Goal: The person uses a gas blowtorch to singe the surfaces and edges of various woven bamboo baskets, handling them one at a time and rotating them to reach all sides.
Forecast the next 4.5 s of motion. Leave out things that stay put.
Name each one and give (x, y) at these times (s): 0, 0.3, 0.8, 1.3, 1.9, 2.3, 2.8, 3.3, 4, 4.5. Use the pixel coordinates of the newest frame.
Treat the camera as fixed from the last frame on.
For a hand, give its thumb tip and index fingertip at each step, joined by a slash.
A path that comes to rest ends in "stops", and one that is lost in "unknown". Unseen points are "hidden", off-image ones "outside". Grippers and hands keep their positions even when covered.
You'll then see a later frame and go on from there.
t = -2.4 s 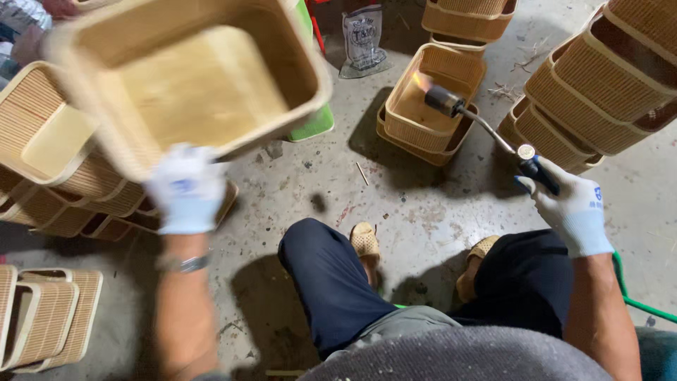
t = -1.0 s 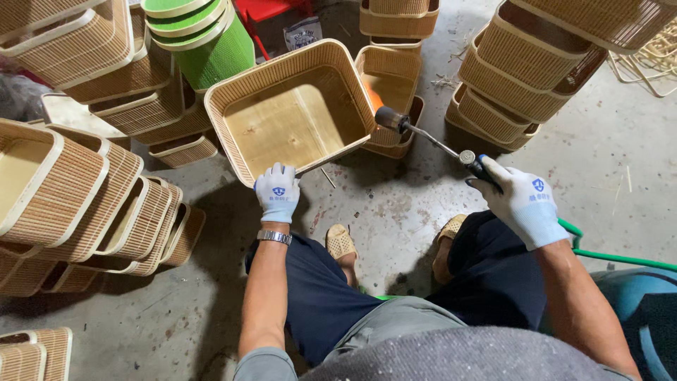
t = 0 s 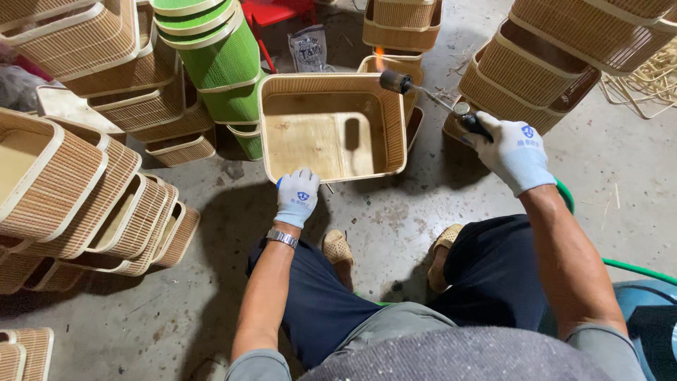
gas blowtorch with green hose: (439, 103) (404, 106) (380, 103) (387, 118) (447, 83) (444, 77) (404, 118) (418, 107) (368, 156) (376, 161)
rectangular woven bamboo basket: (332, 127) (345, 130) (351, 137) (352, 135) (357, 138) (384, 153) (407, 193) (384, 173) (331, 112) (289, 103)
left hand: (313, 186)/(312, 184) (320, 185)/(320, 184) (326, 188)/(326, 186) (325, 186)/(326, 184) (342, 199)/(339, 199) (373, 229)/(369, 218) (369, 175)/(347, 146) (339, 161)/(335, 164) (305, 150)/(287, 142) (277, 150)/(253, 149)
right hand: (471, 137)/(476, 116) (435, 138)/(441, 118) (412, 139)/(414, 119) (413, 147)/(423, 135) (461, 135)/(476, 129) (453, 138)/(470, 134) (449, 154)/(456, 146) (449, 147)/(454, 122) (392, 183)/(391, 161) (402, 190)/(400, 166)

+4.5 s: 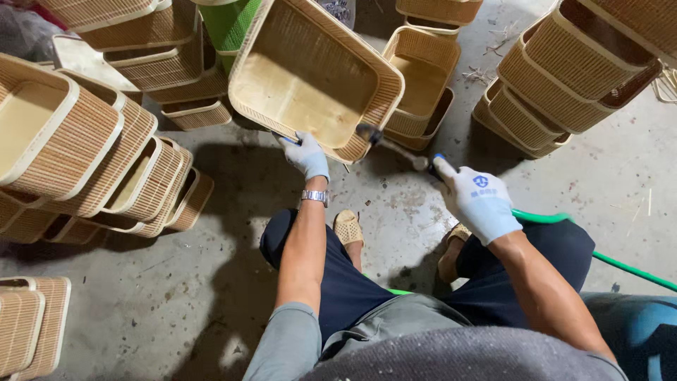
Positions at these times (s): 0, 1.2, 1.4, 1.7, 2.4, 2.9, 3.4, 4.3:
gas blowtorch with green hose: (407, 156) (435, 131) (433, 126) (426, 116) (428, 100) (378, 116) (500, 112) (528, 139)
rectangular woven bamboo basket: (315, 80) (313, 80) (319, 82) (334, 92) (359, 113) (372, 124) (361, 128) (347, 100)
left hand: (298, 132)/(273, 128) (294, 134)/(270, 131) (298, 134)/(273, 129) (306, 134)/(288, 126) (323, 137)/(308, 129) (335, 141)/(329, 135) (315, 129)/(305, 116) (329, 67)/(335, 41)
right hand: (433, 190)/(434, 163) (465, 170)/(472, 140) (460, 166)/(467, 139) (453, 156)/(460, 128) (453, 148)/(464, 117) (413, 152)/(415, 123) (532, 160)/(536, 133) (563, 190)/(555, 170)

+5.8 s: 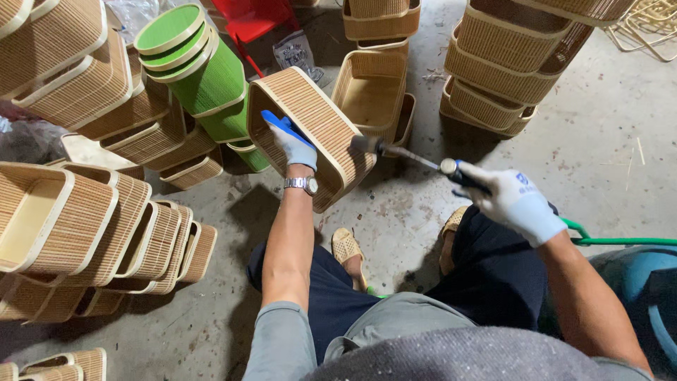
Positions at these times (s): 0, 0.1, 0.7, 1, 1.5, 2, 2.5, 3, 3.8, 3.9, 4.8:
gas blowtorch with green hose: (423, 161) (416, 163) (404, 149) (411, 140) (441, 123) (459, 107) (458, 113) (468, 97) (458, 112) (460, 113) (454, 130)
rectangular woven bamboo basket: (312, 138) (317, 147) (350, 172) (345, 180) (323, 168) (329, 159) (320, 156) (310, 161) (297, 148) (295, 147) (273, 131)
left hand: (263, 117)/(288, 105) (266, 121)/(302, 112) (324, 141)/(333, 138) (326, 149)/(332, 165) (298, 144)/(297, 162) (278, 142)/(281, 148) (264, 143)/(269, 138) (244, 166)/(260, 155) (269, 182)/(287, 168) (270, 180)/(287, 167) (248, 173)/(261, 154)
right hand: (460, 195)/(452, 168) (463, 188)/(449, 158) (442, 172)/(433, 147) (451, 166)/(441, 139) (485, 148)/(478, 125) (507, 134)/(491, 108) (504, 150)/(500, 121) (521, 133)/(517, 100) (518, 150)/(510, 116) (520, 149)/(511, 114) (504, 164)/(499, 135)

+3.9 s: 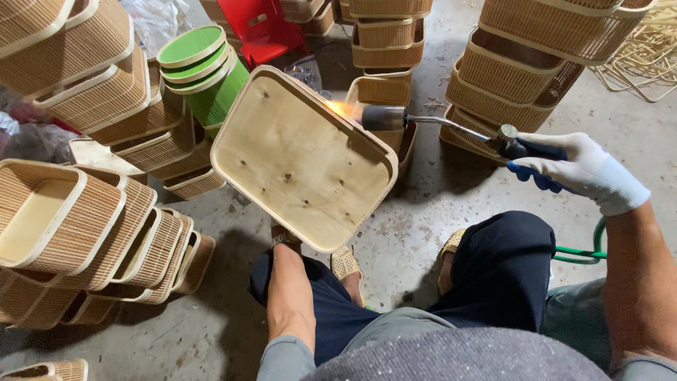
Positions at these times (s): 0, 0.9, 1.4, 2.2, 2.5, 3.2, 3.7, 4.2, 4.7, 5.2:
gas blowtorch with green hose: (465, 130) (460, 145) (445, 162) (437, 144) (429, 138) (392, 150) (428, 189) (432, 145) (384, 144) (387, 158)
rectangular woven bamboo basket: (305, 159) (285, 143) (281, 133) (298, 126) (302, 129) (316, 149) (288, 141) (309, 151) (323, 161) (327, 164)
left hand: (279, 190)/(295, 178) (258, 182)/(271, 165) (247, 181)/(264, 162) (240, 169)/(254, 154) (245, 169)/(263, 152) (265, 165)/(274, 163) (240, 155)/(252, 148) (253, 142)/(265, 146) (281, 155)/(298, 149) (284, 157)/(293, 151)
right hand: (522, 164)/(513, 133) (507, 178)/(502, 152) (489, 191)/(484, 160) (479, 171)/(470, 145) (467, 168)/(462, 140) (455, 181)/(429, 146) (480, 215)/(465, 188) (465, 177)/(459, 153) (428, 175)/(424, 143) (434, 183)/(425, 152)

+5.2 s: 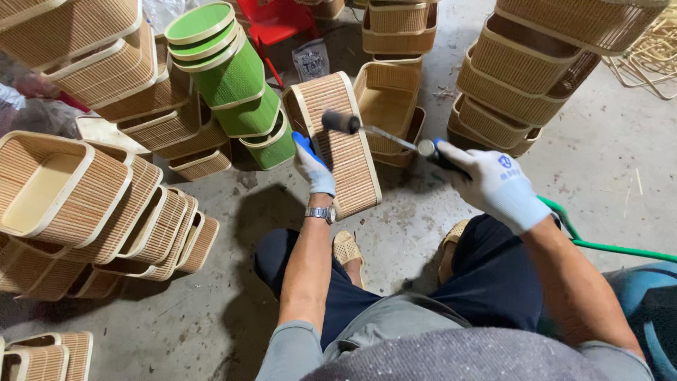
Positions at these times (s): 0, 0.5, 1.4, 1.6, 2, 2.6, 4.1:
gas blowtorch with green hose: (398, 141) (422, 184) (483, 88) (483, 83) (464, 90) (445, 95) (405, 141)
rectangular woven bamboo basket: (334, 146) (291, 128) (345, 122) (352, 84) (385, 71) (392, 80) (392, 80)
rectangular woven bamboo basket: (58, 188) (58, 188) (58, 188) (58, 188) (58, 188) (58, 188) (260, 71)
left hand: (290, 138)/(300, 132) (239, 137)/(256, 121) (340, 114)/(335, 112) (372, 111)/(365, 104) (391, 108)/(390, 101) (282, 153)/(270, 143) (273, 153)/(274, 151)
right hand: (444, 168)/(437, 136) (469, 211)/(462, 181) (498, 137)/(511, 112) (495, 125)/(512, 103) (478, 125)/(491, 105) (471, 133)/(478, 116) (445, 171)/(443, 143)

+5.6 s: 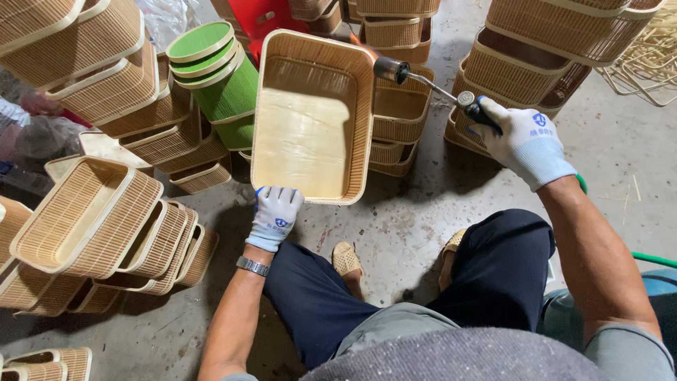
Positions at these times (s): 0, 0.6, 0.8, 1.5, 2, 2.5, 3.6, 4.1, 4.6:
gas blowtorch with green hose: (440, 91) (402, 82) (412, 78) (390, 138) (427, 75) (407, 94) (419, 72) (431, 80) (376, 162)
rectangular woven bamboo basket: (313, 117) (349, 133) (356, 139) (357, 144) (371, 162) (384, 192) (355, 155) (319, 105) (274, 122)
left hand: (297, 201)/(297, 196) (320, 213)/(321, 204) (324, 214)/(325, 208) (323, 213)/(323, 210) (319, 219)/(318, 217) (298, 208)/(301, 202) (395, 219)/(400, 214) (327, 189)/(328, 182) (298, 196)/(290, 190)
right hand: (476, 129)/(478, 100) (438, 117)/(438, 88) (448, 113)/(449, 85) (441, 166)/(433, 140) (452, 124)/(466, 95) (446, 132)/(458, 115) (431, 130)/(446, 126) (451, 129)/(462, 115) (411, 190)/(410, 166)

